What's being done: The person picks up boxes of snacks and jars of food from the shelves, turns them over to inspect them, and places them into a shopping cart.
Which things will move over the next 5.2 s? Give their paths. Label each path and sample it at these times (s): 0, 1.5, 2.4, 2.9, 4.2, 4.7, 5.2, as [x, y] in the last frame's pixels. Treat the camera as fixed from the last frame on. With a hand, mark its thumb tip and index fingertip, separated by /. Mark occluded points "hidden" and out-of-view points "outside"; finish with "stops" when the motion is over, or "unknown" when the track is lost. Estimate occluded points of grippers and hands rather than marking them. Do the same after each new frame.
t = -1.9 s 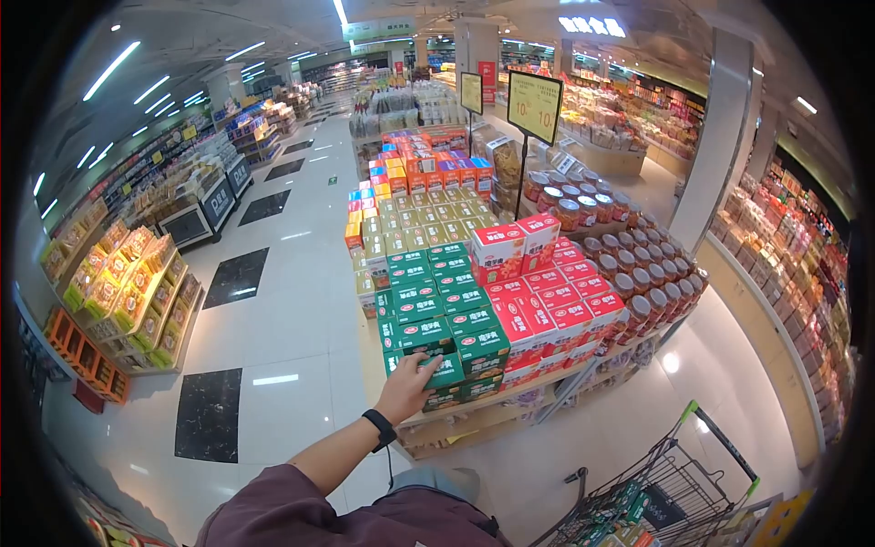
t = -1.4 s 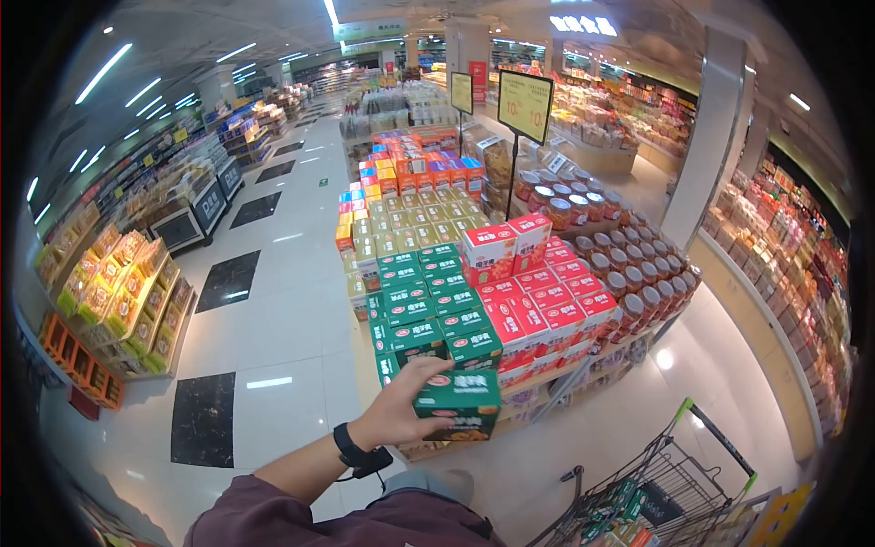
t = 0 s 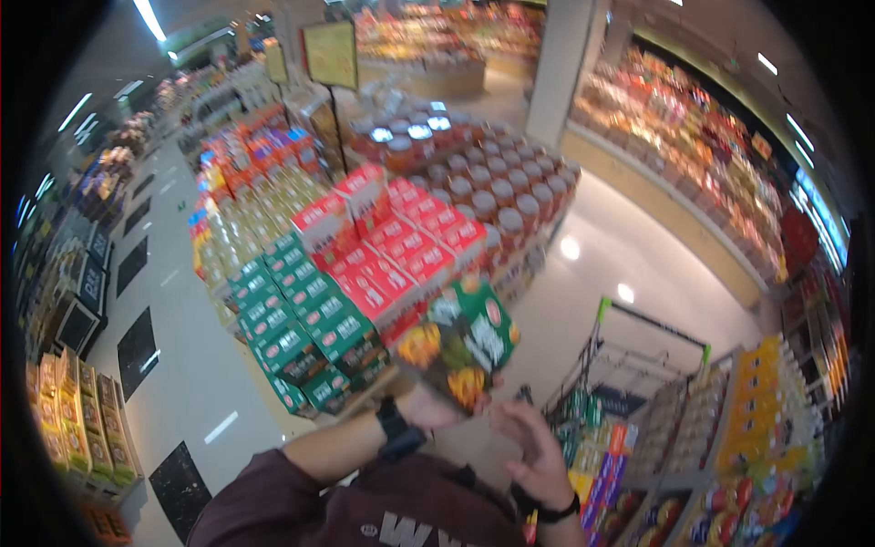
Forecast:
green snack box: [458, 342] [618, 417] hidden hidden hidden [609, 410] [609, 410]
green snack box: [355, 350] [355, 350] [354, 339] [398, 328] [651, 420] [633, 417] [623, 411]
left hand: [458, 353]/[497, 361] [503, 315]/[500, 296] [357, 364]/[339, 341] [400, 358]/[373, 304] [565, 362]/[571, 331] [536, 358]/[541, 331] [424, 344]/[414, 317]
right hand: [507, 464]/[507, 409] [612, 419]/[624, 423] [571, 337]/[580, 319] [449, 354]/[452, 303] [655, 432]/[649, 437] [624, 421]/[633, 425] [624, 417]/[634, 418]

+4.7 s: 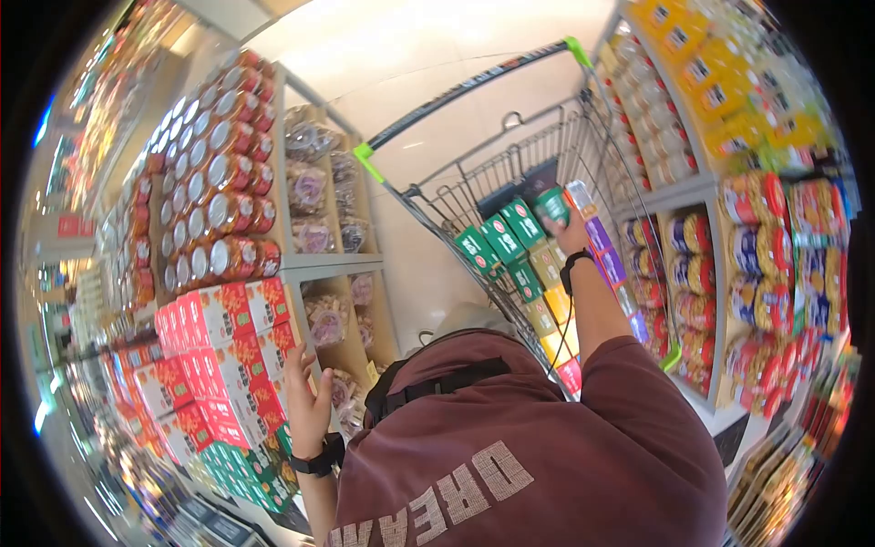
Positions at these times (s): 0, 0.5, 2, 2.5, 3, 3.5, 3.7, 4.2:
red and white snack box: [239, 421] [239, 421] [251, 438] [246, 440] [275, 432] [265, 443] [269, 437] [335, 373]
left hand: [326, 374]/[301, 345] [270, 452]/[244, 450] [268, 449]/[244, 452] [258, 447]/[219, 448] [250, 448]/[241, 435] [227, 459]/[233, 434] [232, 451]/[240, 420] [244, 385]/[286, 343]
right hand: [546, 220]/[563, 210] [548, 200]/[562, 188] [282, 408]/[258, 400] [297, 439]/[275, 419] [296, 450]/[263, 419] [286, 463]/[256, 430] [294, 461]/[262, 420] [335, 359]/[346, 314]

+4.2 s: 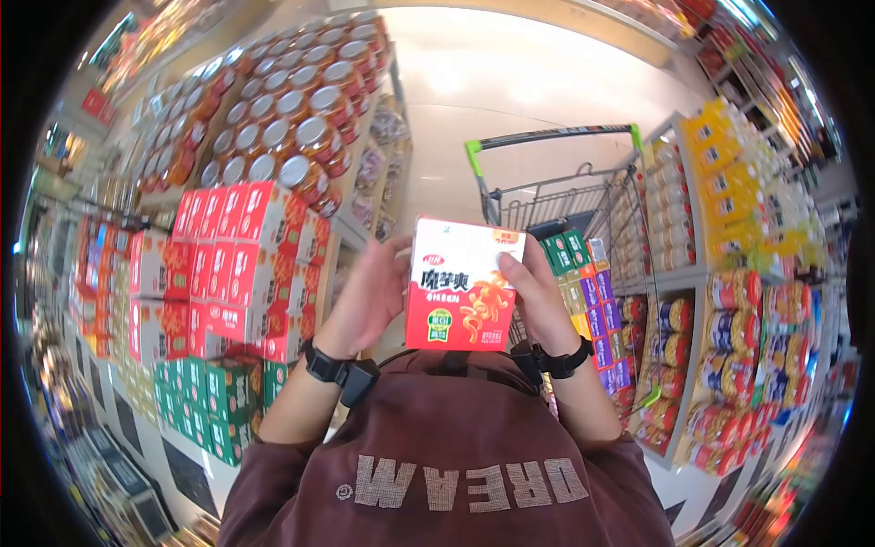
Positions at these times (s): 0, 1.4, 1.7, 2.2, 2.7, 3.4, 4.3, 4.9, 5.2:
red and white snack box: [462, 284] [538, 304] stops
red and white snack box: [235, 323] [235, 323] [235, 323] [235, 323] [230, 319] [240, 331] [364, 294] [369, 290] [416, 268]
left hand: [388, 251]/[425, 241] [442, 293]/[444, 268] [403, 305]/[400, 281] [253, 403]/[214, 404] [249, 353]/[212, 352] [257, 340]/[233, 333] [270, 319]/[236, 286] [284, 313]/[363, 269] [317, 284]/[383, 259]
right hand: [497, 259]/[498, 235] [537, 316]/[549, 296] [542, 303]/[545, 290] [490, 257]/[486, 242] [434, 295]/[426, 283] [439, 331]/[433, 321] [358, 315]/[362, 257] [401, 290]/[406, 207] [439, 267]/[443, 218]

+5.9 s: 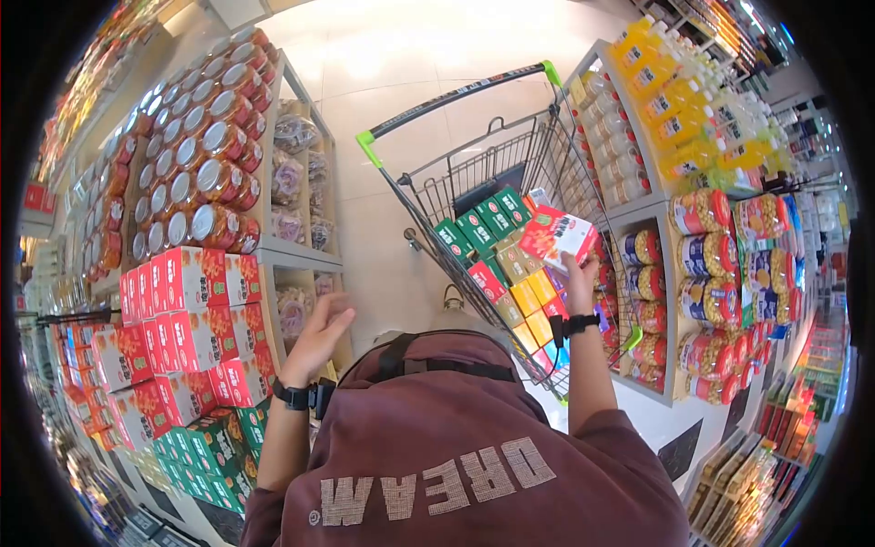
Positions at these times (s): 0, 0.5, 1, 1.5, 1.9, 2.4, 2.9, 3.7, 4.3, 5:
red and white snack box: [558, 238] [514, 264] stops
red and white snack box: [141, 410] [141, 410] [141, 410] [141, 410] [136, 412] [152, 421] [233, 331] [399, 291] [559, 242] [532, 246]
left hand: [351, 313]/[348, 298] [303, 296]/[293, 284] [245, 223]/[235, 221] [221, 265]/[201, 247] [136, 433]/[113, 448] [146, 473]/[116, 460] [247, 394]/[173, 364] [371, 331]/[356, 271] [394, 298]/[385, 279] [224, 346]/[190, 347]
right hand: [561, 253]/[572, 250] [504, 268]/[515, 260] [507, 266]/[514, 253] [513, 249]/[522, 229] [418, 238]/[420, 206] [238, 390]/[205, 345] [227, 403]/[239, 315] [417, 309]/[441, 247] [557, 255]/[574, 245] [536, 237]/[543, 226]

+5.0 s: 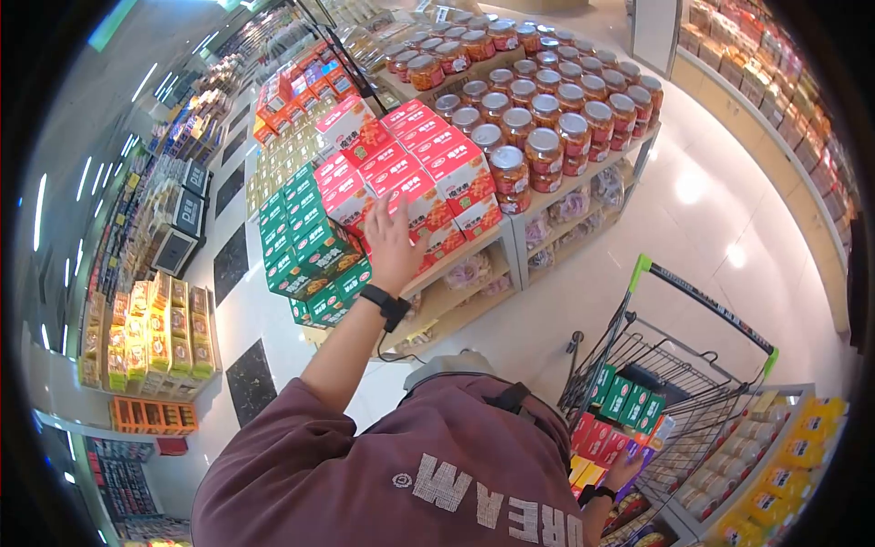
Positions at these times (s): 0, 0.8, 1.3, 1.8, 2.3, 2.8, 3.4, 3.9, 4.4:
red and white snack box: [417, 208] [474, 248] [500, 245] [483, 305] [483, 382] [621, 507] [669, 444] [668, 419] [671, 425]
left hand: [430, 237]/[415, 206] [441, 228]/[425, 186] [451, 291]/[434, 209] [417, 247]/[470, 265] [449, 366]/[507, 340] [504, 330]/[519, 321] [503, 337]/[512, 327] [425, 304]/[430, 294] [376, 245]/[367, 227]
right hand: [627, 450]/[639, 450] [599, 347]/[619, 314] [472, 289]/[525, 248] [472, 317]/[509, 295] [464, 411]/[523, 403] [606, 507]/[615, 522] [657, 448]/[672, 457] [665, 420]/[670, 426] [691, 419]/[704, 419]

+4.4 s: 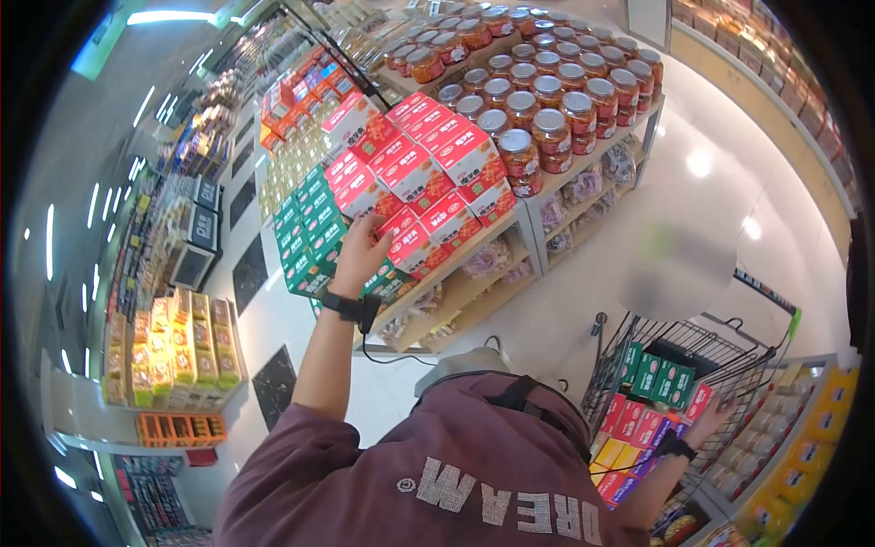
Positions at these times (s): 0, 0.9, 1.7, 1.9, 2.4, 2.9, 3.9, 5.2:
red and white snack box: [469, 157] [486, 167] [477, 246] [451, 239] [517, 334] [705, 459] [712, 434] [755, 310]
left hand: [391, 235]/[381, 218] [465, 182]/[454, 156] [433, 276]/[474, 206] [398, 221]/[456, 235] [472, 323]/[521, 298] [537, 306]/[553, 299] [592, 308]/[592, 307] [641, 266]/[630, 266]
right hand: [719, 392]/[732, 392] [557, 326]/[563, 322] [434, 270]/[497, 251] [434, 278]/[508, 253] [519, 356]/[570, 342] [691, 457]/[703, 478] [697, 435]/[709, 435] [668, 333]/[670, 326]

